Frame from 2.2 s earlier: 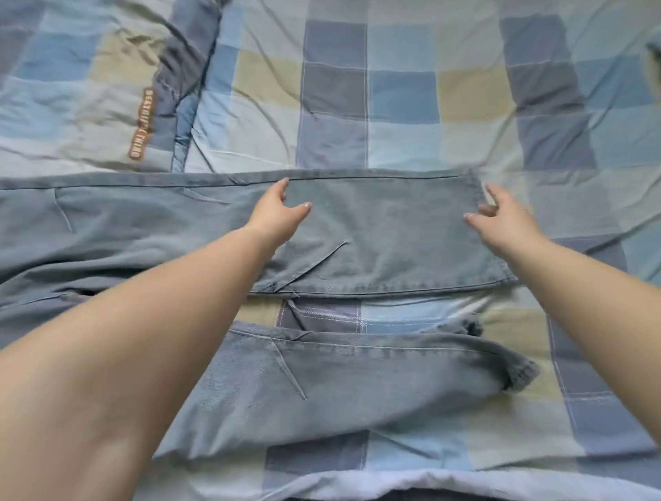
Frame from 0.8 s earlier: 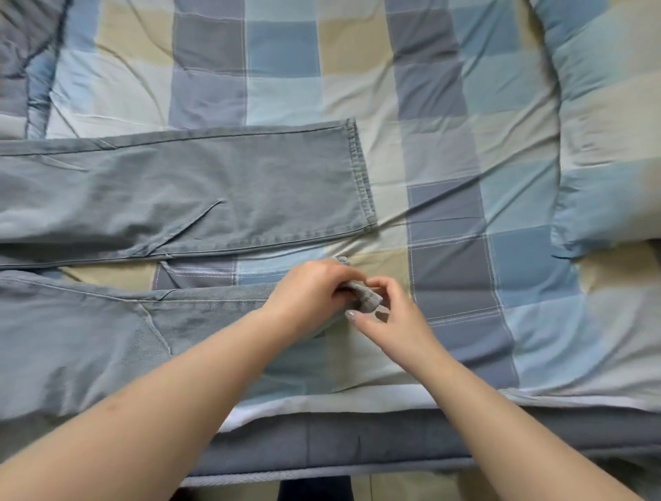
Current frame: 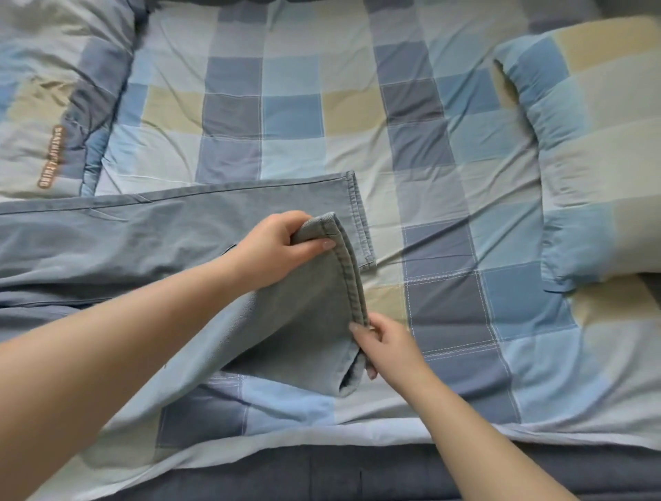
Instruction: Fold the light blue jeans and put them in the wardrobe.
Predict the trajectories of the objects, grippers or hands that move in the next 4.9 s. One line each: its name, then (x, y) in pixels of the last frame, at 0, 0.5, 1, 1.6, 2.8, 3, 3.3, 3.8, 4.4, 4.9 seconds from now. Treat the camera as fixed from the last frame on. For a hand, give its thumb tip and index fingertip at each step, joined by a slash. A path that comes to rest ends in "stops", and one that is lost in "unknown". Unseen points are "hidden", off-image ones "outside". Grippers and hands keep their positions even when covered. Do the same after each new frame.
light blue jeans: (114, 269) (168, 290) (113, 332) (67, 348) (53, 326) outside outside outside outside (21, 278)
left hand: (331, 243)/(322, 242) (337, 266)/(350, 263) (254, 359)/(257, 353) (116, 451)/(107, 418) (64, 310)/(74, 294) outside outside outside outside unknown
right hand: (350, 328)/(349, 335) (380, 368)/(374, 375) (386, 413)/(391, 407) (256, 433)/(254, 434) (175, 328)/(191, 306) (121, 366)/(132, 355) (57, 467)/(55, 479) (164, 414)/(204, 397) (135, 329)/(170, 294) unknown

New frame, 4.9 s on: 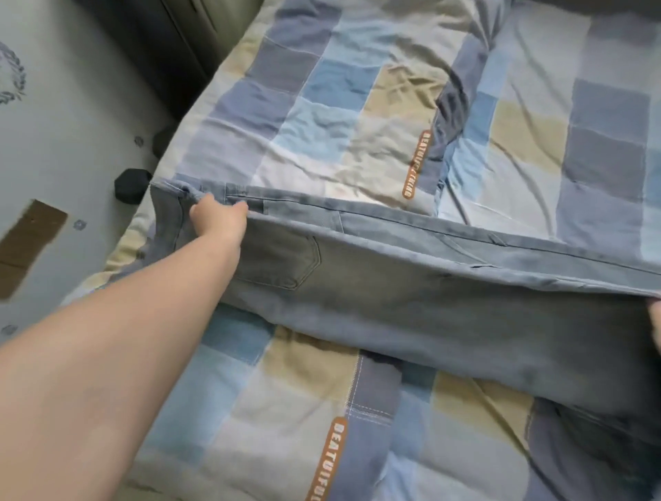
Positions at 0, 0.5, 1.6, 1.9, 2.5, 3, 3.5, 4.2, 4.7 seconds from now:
light blue jeans: (436, 319) (427, 289) (561, 344) (596, 337) (555, 322) (570, 342) (644, 381) (439, 308) (349, 285)

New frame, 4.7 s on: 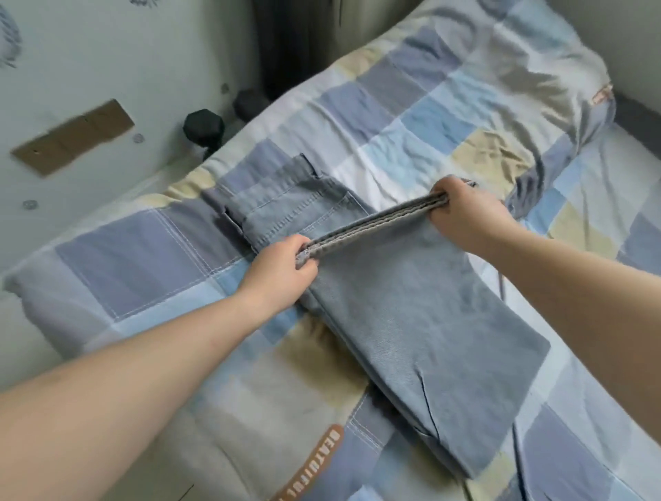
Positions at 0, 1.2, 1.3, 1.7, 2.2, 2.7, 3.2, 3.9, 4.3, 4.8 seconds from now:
light blue jeans: (403, 310) (354, 265) (354, 271) (375, 310) (376, 327) (376, 334) (385, 342) (411, 371) outside (510, 458)
left hand: (314, 258)/(313, 246) (365, 332)/(370, 332) (372, 335)/(378, 337) (386, 388)/(386, 378) outside outside outside outside outside outside
right hand: (439, 203)/(430, 189) (445, 355)/(479, 344) (450, 368)/(483, 374) (479, 429)/(471, 420) (472, 469)/(465, 472) (492, 439)/(480, 453) (506, 406)/(509, 414) (547, 424)/(551, 432) outside (598, 405)/(596, 414)

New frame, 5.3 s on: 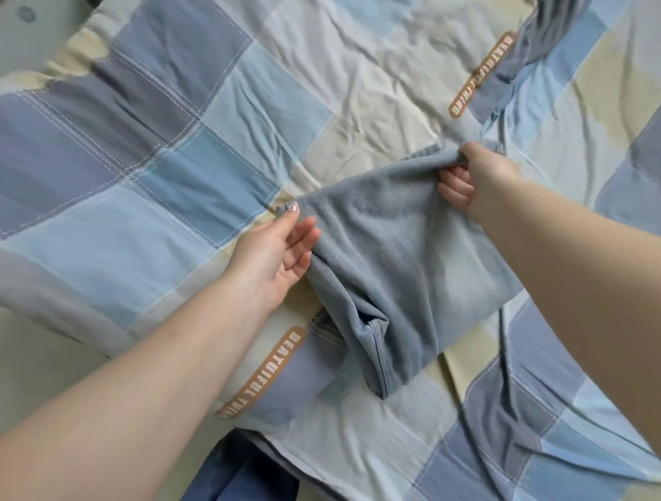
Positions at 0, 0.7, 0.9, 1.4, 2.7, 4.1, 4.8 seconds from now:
light blue jeans: (403, 258) (391, 253) (389, 261) (414, 273) outside hidden hidden
left hand: (298, 209)/(299, 213) (386, 333)/(401, 280) (374, 340)/(376, 293) (377, 227)/(387, 167) outside unknown
right hand: (454, 150)/(451, 156) (384, 241)/(389, 193) (395, 235)/(414, 189) (408, 340)/(462, 311) outside unknown

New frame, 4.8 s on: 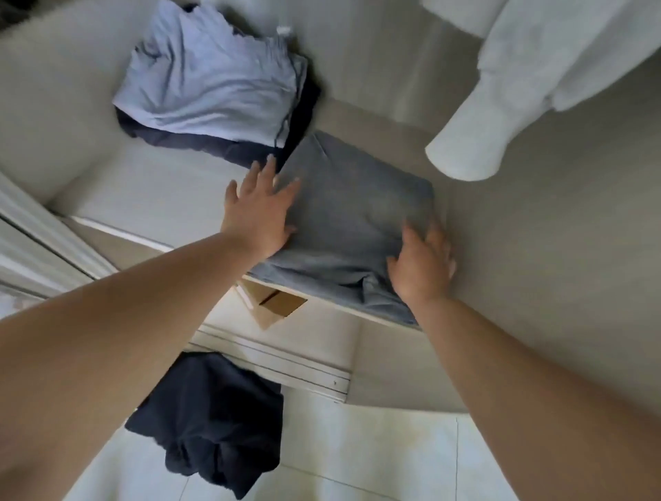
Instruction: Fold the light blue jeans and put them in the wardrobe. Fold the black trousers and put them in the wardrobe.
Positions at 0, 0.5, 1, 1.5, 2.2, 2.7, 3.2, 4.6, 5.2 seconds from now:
light blue jeans: (346, 227) (340, 228) (367, 179) (377, 148) (369, 158) hidden hidden hidden hidden
black trousers: (215, 418) (215, 418) (215, 418) (215, 418) (215, 418) (215, 418) (215, 418) outside hidden
left hand: (294, 225)/(298, 176) (328, 282)/(329, 257) (356, 219)/(361, 191) (369, 181)/(373, 158) (306, 214)/(314, 200) (116, 465)/(120, 451) (200, 470)/(190, 467) outside unknown
right hand: (390, 251)/(405, 214) (328, 301)/(355, 254) (356, 234)/(378, 200) (367, 194)/(389, 165) (336, 224)/(353, 187) (199, 395)/(192, 369) (237, 457)/(230, 451) outside unknown

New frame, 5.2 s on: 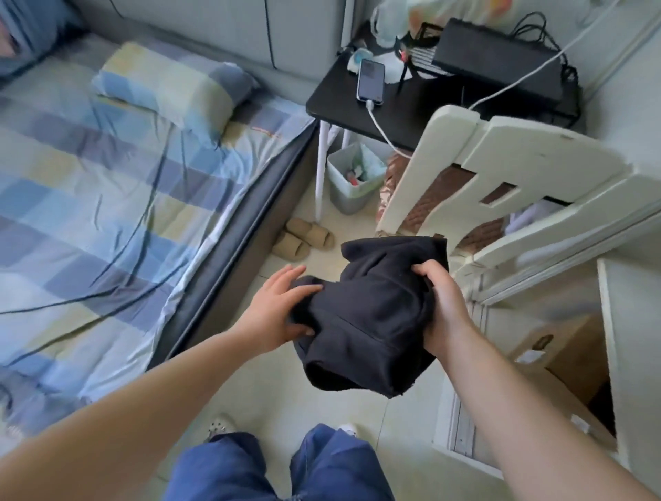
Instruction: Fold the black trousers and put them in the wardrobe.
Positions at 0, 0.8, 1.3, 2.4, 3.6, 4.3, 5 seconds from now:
black trousers: (370, 315) outside outside outside outside outside outside
left hand: (310, 331)/(314, 285) outside outside outside outside outside outside
right hand: (405, 267)/(384, 270) outside outside outside outside outside outside

